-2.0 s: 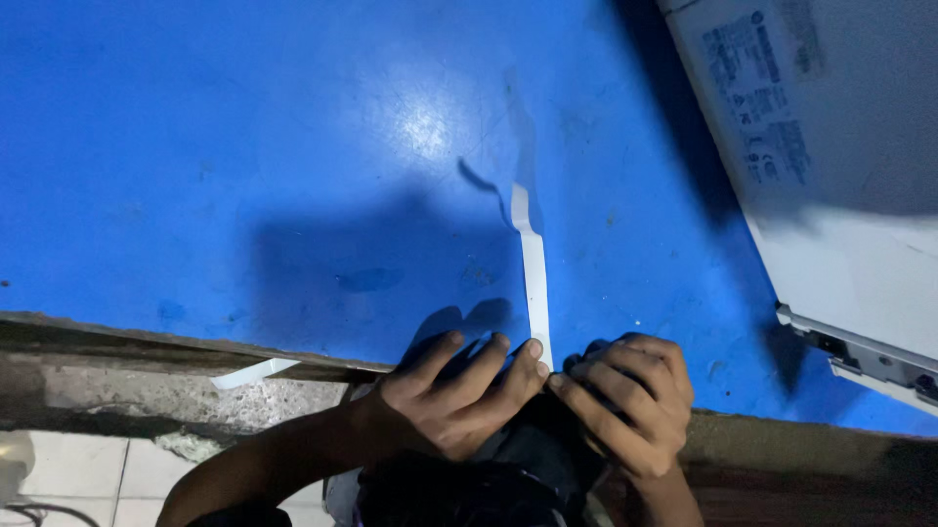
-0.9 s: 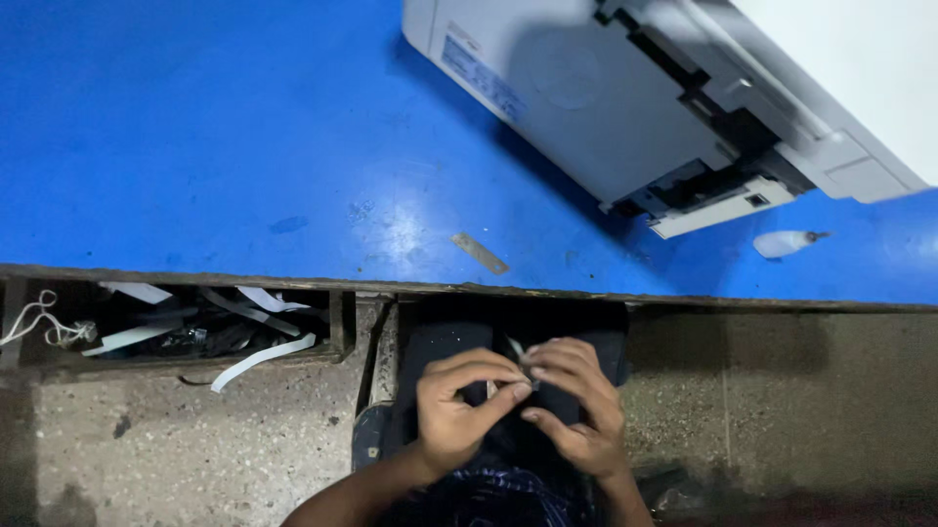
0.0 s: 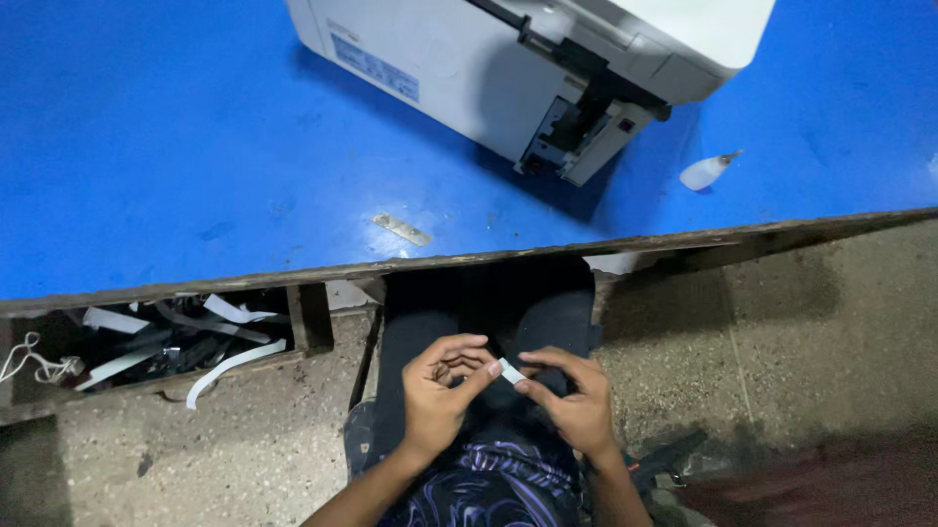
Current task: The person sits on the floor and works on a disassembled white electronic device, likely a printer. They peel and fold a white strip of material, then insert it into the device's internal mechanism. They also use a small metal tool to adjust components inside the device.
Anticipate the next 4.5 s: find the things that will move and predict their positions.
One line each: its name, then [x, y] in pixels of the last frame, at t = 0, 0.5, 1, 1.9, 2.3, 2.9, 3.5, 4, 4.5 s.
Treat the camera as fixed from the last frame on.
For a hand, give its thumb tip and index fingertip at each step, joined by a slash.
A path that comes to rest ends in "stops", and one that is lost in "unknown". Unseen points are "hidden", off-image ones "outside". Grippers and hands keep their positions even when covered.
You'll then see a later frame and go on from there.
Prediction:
white flat ribbon cable: [510, 372] [496, 378] [455, 357] [458, 298] [512, 335] [524, 259] [504, 226] [513, 137] [511, 137]
white printer: [542, 66] [542, 66] [496, 52] [443, 54] stops
left hand: [492, 369]/[484, 339] [461, 360]/[452, 333] [414, 345]/[405, 320] [421, 292]/[399, 276] [483, 264]/[466, 246] [442, 277]/[435, 265] [422, 287]/[417, 273] [411, 296]/[405, 283] [399, 297]/[393, 285]
right hand: [516, 384]/[523, 354] [546, 199]/[598, 158] [439, 264]/[484, 211] [438, 306]/[447, 275] [495, 253]/[503, 241] [497, 149]/[506, 142] [504, 138]/[516, 118] [488, 114]/[503, 113] [487, 118]/[538, 86]

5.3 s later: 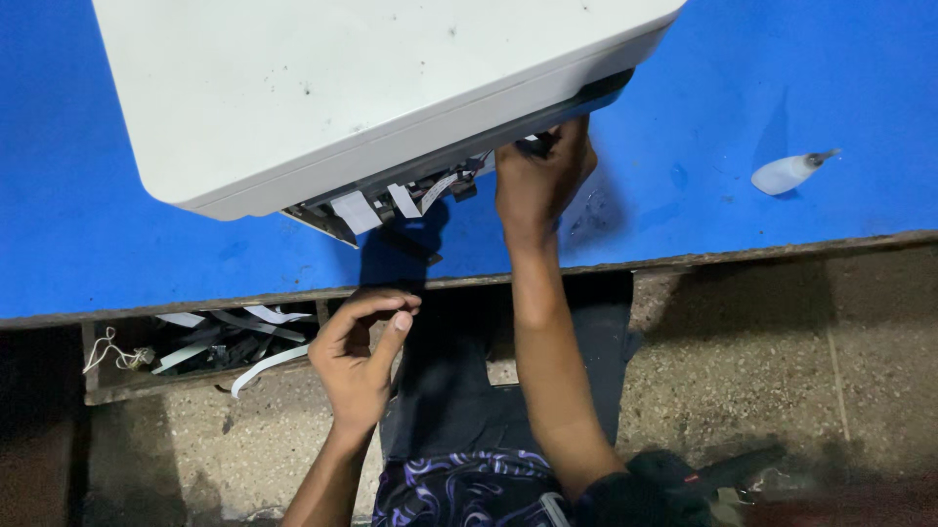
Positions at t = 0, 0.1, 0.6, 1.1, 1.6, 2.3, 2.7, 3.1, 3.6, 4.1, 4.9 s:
left hand: [405, 316]/[399, 302] [405, 316]/[399, 302] [405, 315]/[399, 301] [399, 320]/[395, 306] [390, 326]/[387, 312] [91, 132]/[8, 80] outside [432, 91]/outside unknown
right hand: [500, 114]/[541, 90] [496, 116]/[540, 91] [497, 115]/[537, 88] [511, 114]/[543, 88] [509, 104]/[533, 92] [512, 112]/[538, 99] [509, 101]/[548, 74] [512, 111]/[536, 102] [524, 107]/[548, 103] [525, 86]/[577, 60] [521, 95]/[549, 86]

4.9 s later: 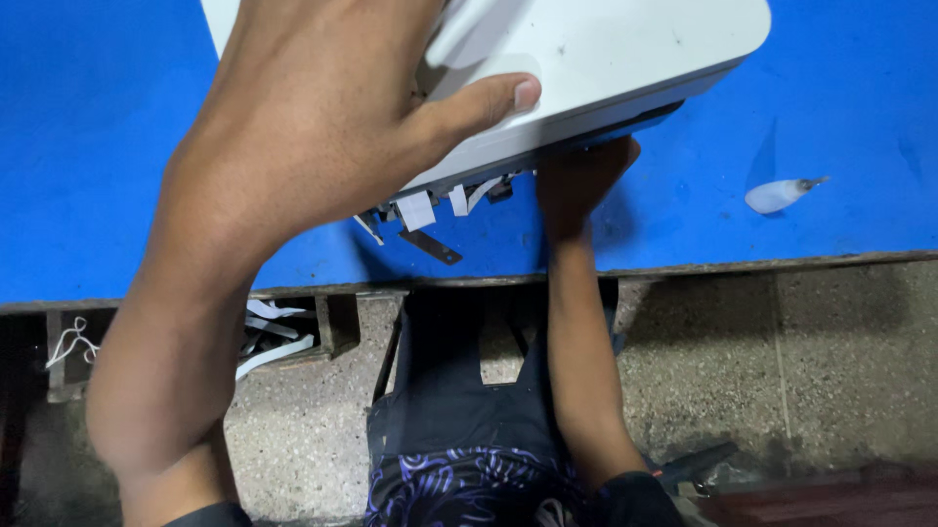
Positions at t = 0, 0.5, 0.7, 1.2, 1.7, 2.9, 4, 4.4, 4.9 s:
white flat ribbon cable: hidden hidden [588, 143] [690, 381] [680, 415] [520, 416] [523, 381] [521, 392] [516, 358]
left hand: [531, 93]/outside [514, 88]/[439, 29] [510, 82]/[427, 34] [559, 381]/[549, 363] [543, 437]/[547, 407] [527, 378]/[526, 363] [521, 360]/[524, 349] [504, 330]/[513, 337] [516, 357]/[518, 347]
right hand: [544, 103]/[569, 97] [542, 95]/[593, 68] [578, 117]/[639, 95] [579, 384]/[596, 390] [561, 438]/[561, 441] [538, 374]/[570, 372] [532, 364]/[560, 351] [528, 357]/[559, 338] [526, 360]/[547, 340]

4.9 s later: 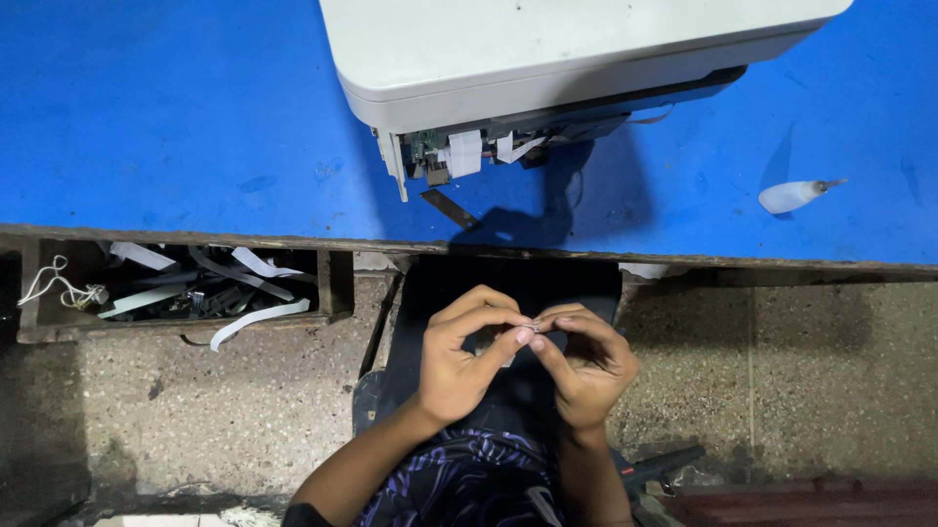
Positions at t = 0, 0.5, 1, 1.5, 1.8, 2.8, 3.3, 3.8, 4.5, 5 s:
white flat ribbon cable: [525, 334] [521, 352] [514, 368] [509, 374] [510, 374] [518, 352] [490, 327] [472, 318] [450, 320] [439, 314]
metal cutter blade: [451, 209] [451, 209] [451, 209] [451, 209] [451, 209] [451, 209] [451, 209] [451, 209] [453, 217] [409, 251]
left hand: [526, 332]/[528, 323] [522, 349]/[527, 328] [516, 358]/[496, 298] [518, 359]/[494, 296] [519, 360]/[495, 300] [522, 347]/[523, 329] [490, 321]/[496, 304] [470, 327]/[474, 305] [450, 326]/[452, 307] [438, 321]/[438, 303]
right hand: [533, 337]/[557, 319] [523, 376]/[538, 332] [520, 397]/[535, 345] [521, 402]/[536, 350] [521, 401]/[535, 348] [519, 375]/[550, 315] outside [643, 408]/[647, 404] [474, 263]/[466, 234] [454, 264]/[446, 257]

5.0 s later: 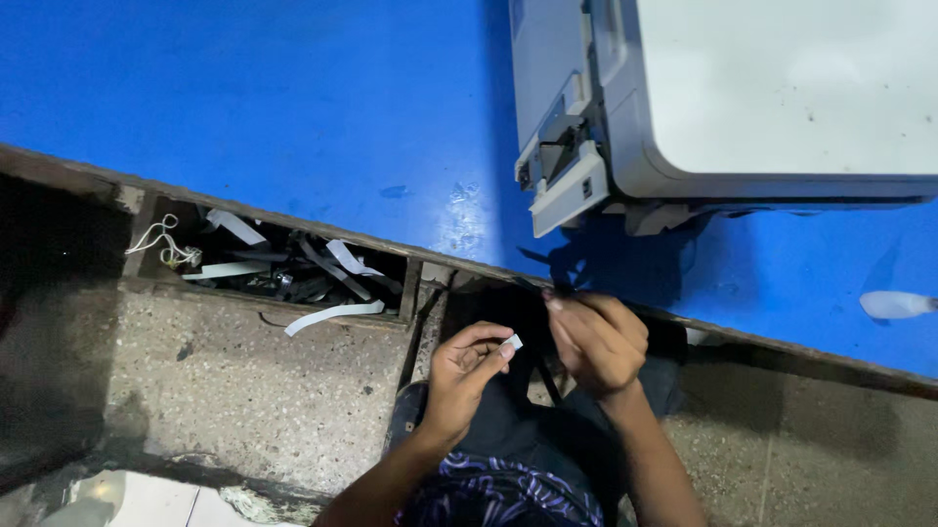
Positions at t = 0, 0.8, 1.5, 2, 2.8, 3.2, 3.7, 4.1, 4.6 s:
white flat ribbon cable: [511, 344] [464, 337] [482, 348] [573, 388] stops
metal cutter blade: [536, 287] [439, 203] [579, 326] [657, 325] [754, 324] [797, 322] [763, 332] [783, 329] [783, 330]
left hand: [510, 351]/[512, 333] [462, 344]/[457, 328] [480, 355]/[478, 339] [568, 388]/[569, 371] [563, 393]/[564, 376] stops
right hand: [550, 302]/[551, 295] [475, 217]/[477, 220] [608, 341]/[631, 336] [803, 359]/[862, 356] [768, 341]/[771, 346] [806, 328]/[830, 341] [781, 331]/[837, 345] [792, 327]/[850, 320] [846, 316]/[895, 311]

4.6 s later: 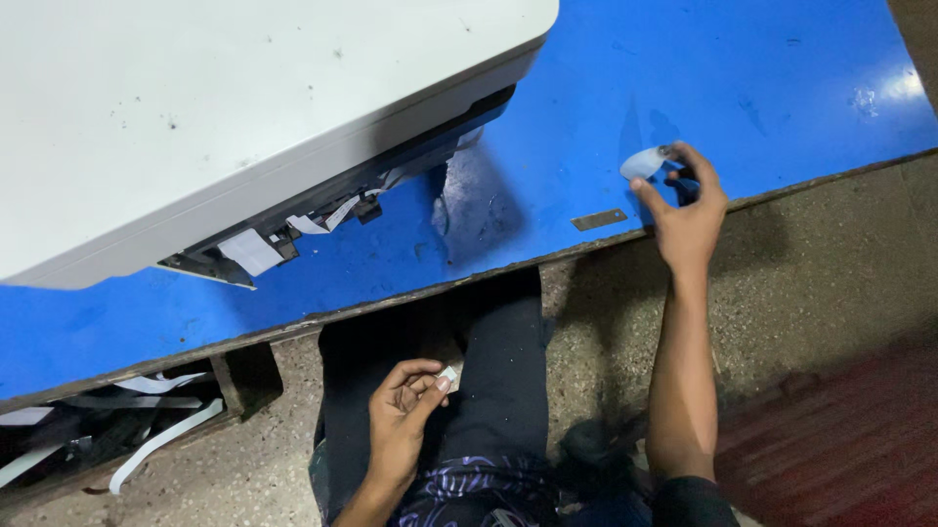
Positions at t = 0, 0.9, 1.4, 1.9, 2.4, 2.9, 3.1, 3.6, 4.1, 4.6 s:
white flat ribbon cable: [447, 378] [442, 377] [444, 377] [445, 379] [451, 376] [490, 363] [492, 361] [501, 365] stops
metal cutter blade: [599, 220] [599, 220] [599, 220] [597, 220] [601, 236] [562, 309] [541, 339] [539, 350] stops
small plastic glue bottle: [645, 162] [625, 199] [651, 172] stops
left hand: [444, 384]/[442, 367] [441, 386]/[439, 369] [440, 386]/[438, 369] [444, 386]/[442, 370] [449, 384]/[446, 367] [489, 369]/[482, 348] [491, 366]/[483, 345] [497, 371]/[488, 350] stops
right hand: [637, 182]/[670, 157] [631, 211]/[626, 192] [640, 185]/[666, 169] [611, 237]/[622, 209] [627, 252]/[616, 232] [581, 300]/[577, 304] [553, 331]/[552, 336] [553, 347]/[551, 356] stops

